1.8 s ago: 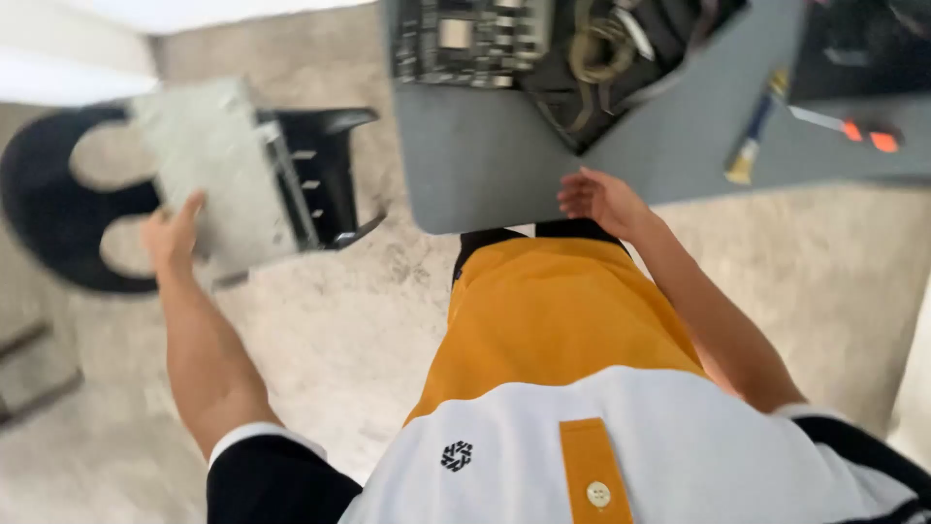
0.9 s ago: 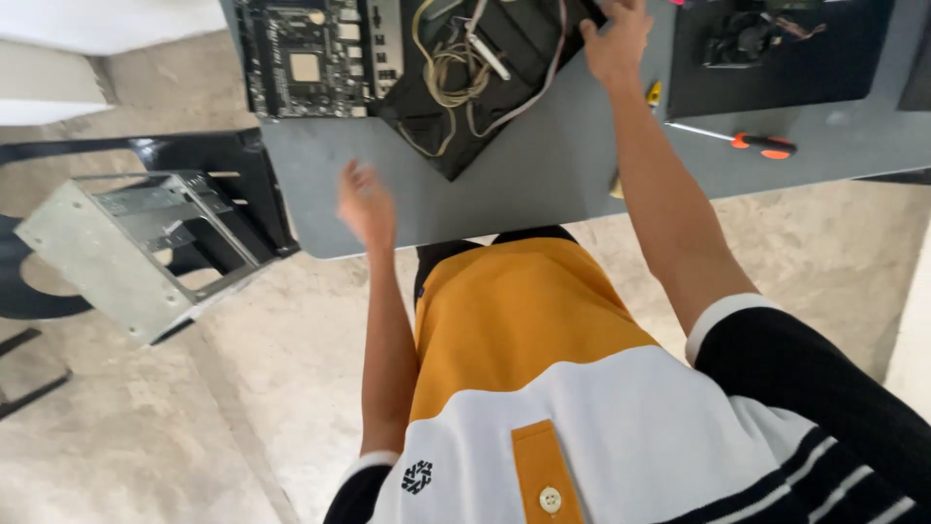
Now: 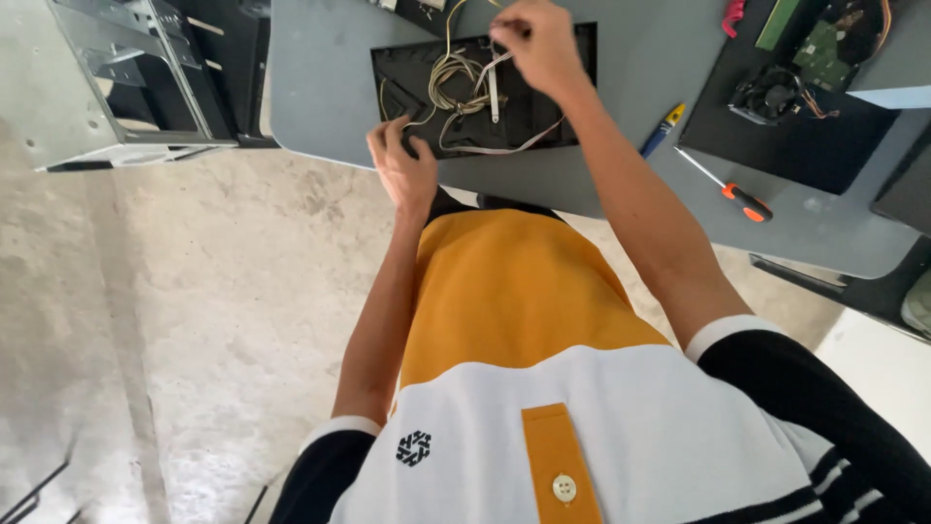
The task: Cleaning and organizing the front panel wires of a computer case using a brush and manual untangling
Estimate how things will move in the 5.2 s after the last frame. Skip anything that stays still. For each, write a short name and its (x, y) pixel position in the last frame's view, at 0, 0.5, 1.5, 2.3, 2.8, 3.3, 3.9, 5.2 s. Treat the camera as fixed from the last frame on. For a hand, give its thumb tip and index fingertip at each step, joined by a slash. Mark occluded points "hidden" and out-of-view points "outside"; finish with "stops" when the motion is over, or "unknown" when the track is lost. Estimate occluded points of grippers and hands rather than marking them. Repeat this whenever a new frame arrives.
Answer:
left hand: (407, 132)/(408, 113) (499, 88)/(496, 61) (475, 71)/(486, 69) (498, 84)/(491, 83) (487, 71)/(491, 75) (464, 62)/(472, 43) (469, 53)/(477, 40) (471, 59)/(468, 45)
right hand: (488, 25)/(491, 26) (535, 34)/(532, 34) (612, 32)/(602, 37) unknown

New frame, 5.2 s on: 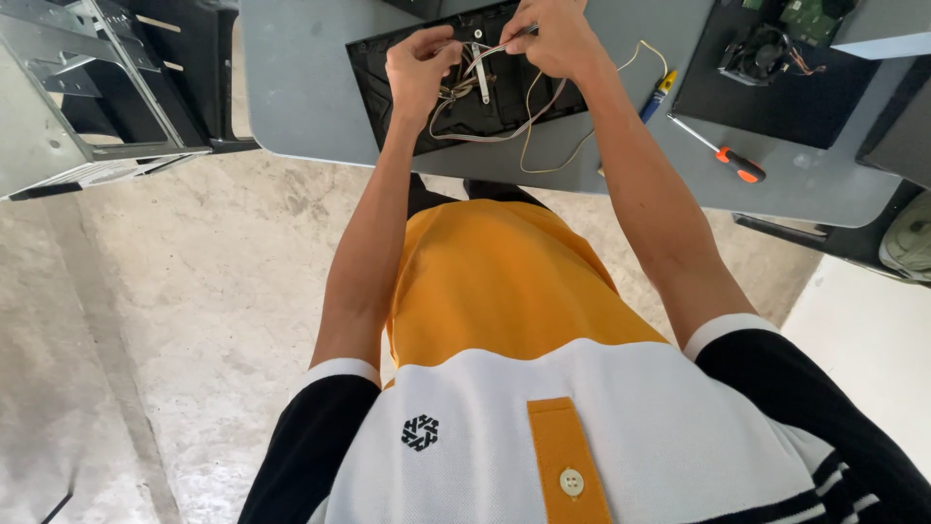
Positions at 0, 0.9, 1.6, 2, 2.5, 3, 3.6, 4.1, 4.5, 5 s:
left hand: (458, 43)/(452, 28) (457, 52)/(441, 19) (422, 45)/(411, 36) (460, 111)/(443, 104) (448, 101)/(444, 109) (463, 89)/(444, 114) (453, 105)/(450, 117) (444, 102)/(448, 113) (437, 105)/(443, 111) (439, 121)/(436, 109)
right hand: (506, 41)/(501, 45) (510, 40)/(502, 46) (495, 38)/(489, 42) (487, 30)/(476, 38) (469, 21)/(466, 34) (457, 45)/(466, 63) (508, 37)/(497, 39) (529, 70)/(519, 68) (530, 74)/(521, 71) (579, 42)/(584, 34)

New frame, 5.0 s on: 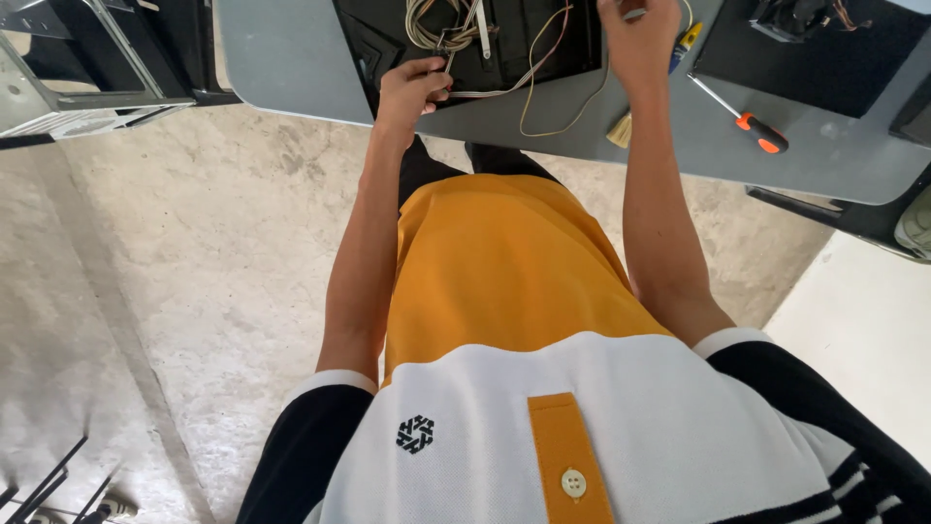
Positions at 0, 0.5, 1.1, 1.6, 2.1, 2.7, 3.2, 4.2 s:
black front panel with attached wires: (468, 32) (465, 36) (465, 36) (468, 29) (467, 25) outside outside outside
left hand: (447, 76)/(445, 63) (447, 84)/(442, 72) (452, 89)/(443, 83) (440, 97)/(435, 97) (363, 83)/(360, 73) (295, 1)/outside (210, 16)/(253, 61) outside
right hand: outside outside outside/(682, 10) outside (597, 7)/(600, 11) outside outside outside

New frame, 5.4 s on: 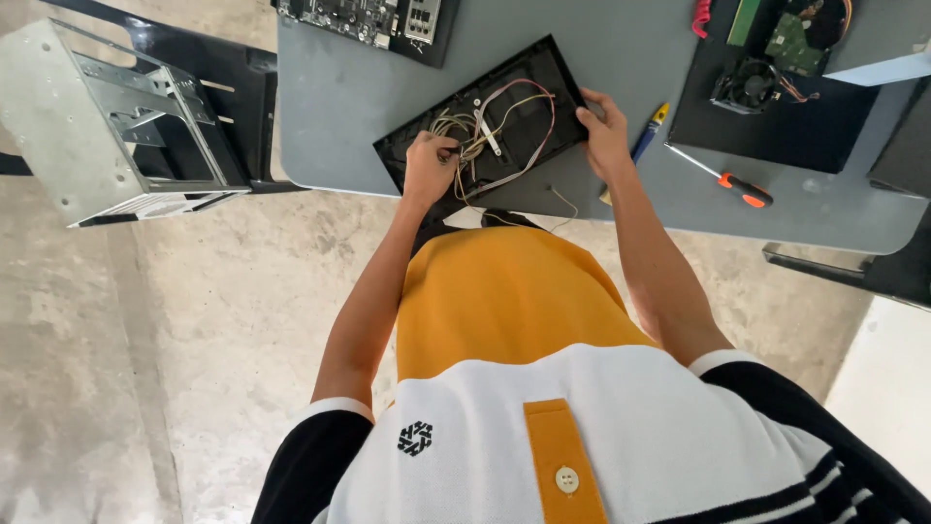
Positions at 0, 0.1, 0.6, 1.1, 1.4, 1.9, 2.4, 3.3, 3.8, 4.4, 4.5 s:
black front panel with attached wires: (483, 134) (482, 133) (479, 130) (486, 137) (486, 137) (486, 137) (486, 137) (486, 137) (486, 137) (493, 152) (496, 145)
left hand: (454, 153)/(459, 139) (457, 153)/(458, 141) (457, 154)/(459, 139) (462, 128)/(465, 119) (515, 76)/(510, 33) (554, 39)/(562, 29) (575, 66)/(563, 63) (533, 32)/(549, 4) (550, 29)/(559, 31) (538, 81)/(532, 71) (547, 80)/(518, 81)
right hand: (577, 105)/(577, 88) (586, 104)/(577, 86) (492, 113)/(487, 117) (530, 55)/(528, 59) (552, 63)/(551, 69) (561, 43)/(566, 15) (559, 40)/(557, 37) (575, 24)/(569, 25) (567, 15)/(573, 29) (577, 61)/(592, 86) (594, 67)/(594, 89)

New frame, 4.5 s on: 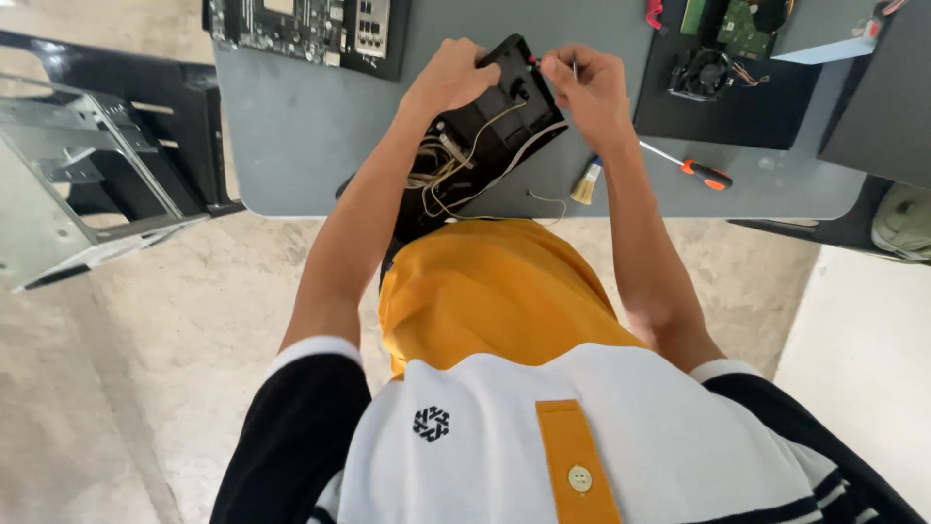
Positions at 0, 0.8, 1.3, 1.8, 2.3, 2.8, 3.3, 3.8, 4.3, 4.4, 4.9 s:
black front panel with attached wires: (454, 143) (489, 67) (516, 83) (513, 92) (517, 90) (543, 119) (542, 122) (539, 111) (546, 112) (541, 124) (540, 129)
left hand: (498, 68)/(468, 72) (419, 121)/(388, 144) (442, 161)/(432, 165) (461, 155)/(472, 109) (473, 129)/(462, 11) (476, 121)/(491, 37) (481, 115)/(488, 24) (491, 104)/outside (500, 106)/outside (478, 94)/outside (477, 86)/outside
right hand: (545, 59)/(547, 80) (487, 71)/(474, 73) (511, 121)/(489, 100) (544, 132)/(487, 109) (529, 41)/(504, 69) (507, 73)/(512, 84) (526, 45)/(526, 71) (552, 40)/(522, 60) (546, 37)/(533, 60) (502, 70)/(527, 37) (536, 30)/(530, 49)

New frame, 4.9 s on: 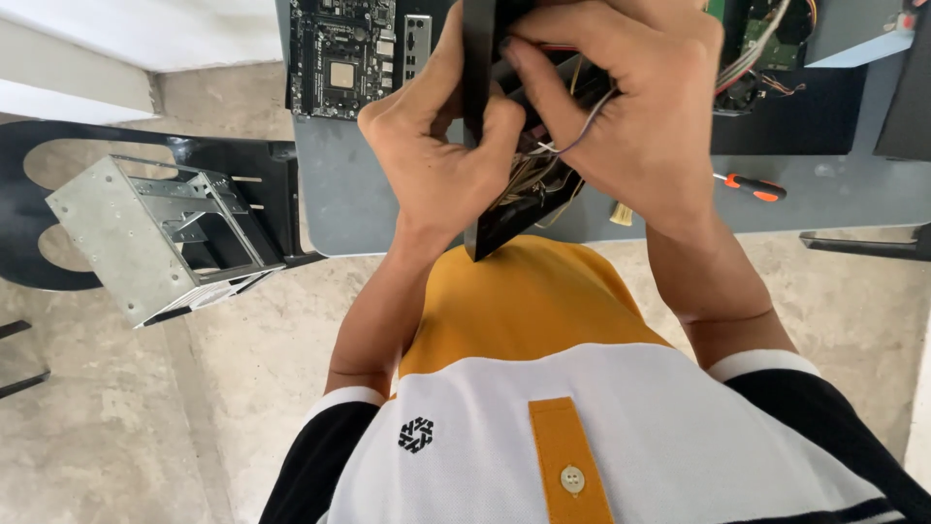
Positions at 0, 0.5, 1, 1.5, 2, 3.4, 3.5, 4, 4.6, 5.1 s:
black front panel with attached wires: (535, 109) (530, 108) (530, 106) (525, 100) (513, 64) (489, 61) (486, 81) (491, 167) (492, 179) (491, 178)
left hand: (486, 93)/(466, 5) (483, 96)/(456, 10) (476, 90)/(451, 8) (465, 64)/outside (454, 93)/(430, 27) (354, 59)/(356, 33) (374, 89)/(374, 69) (429, 207)/(437, 212) (394, 184)/(395, 196) (410, 127)/(407, 137)
right hand: (522, 28)/(517, 43) (524, 31)/(504, 57) (501, 24)/(502, 63) (494, 46)/(503, 14) (484, 74)/(486, 45) (601, 9)/outside (584, 59)/(605, 26) (540, 116)/(530, 114) (557, 146)/(555, 135) (553, 146)/(554, 135)

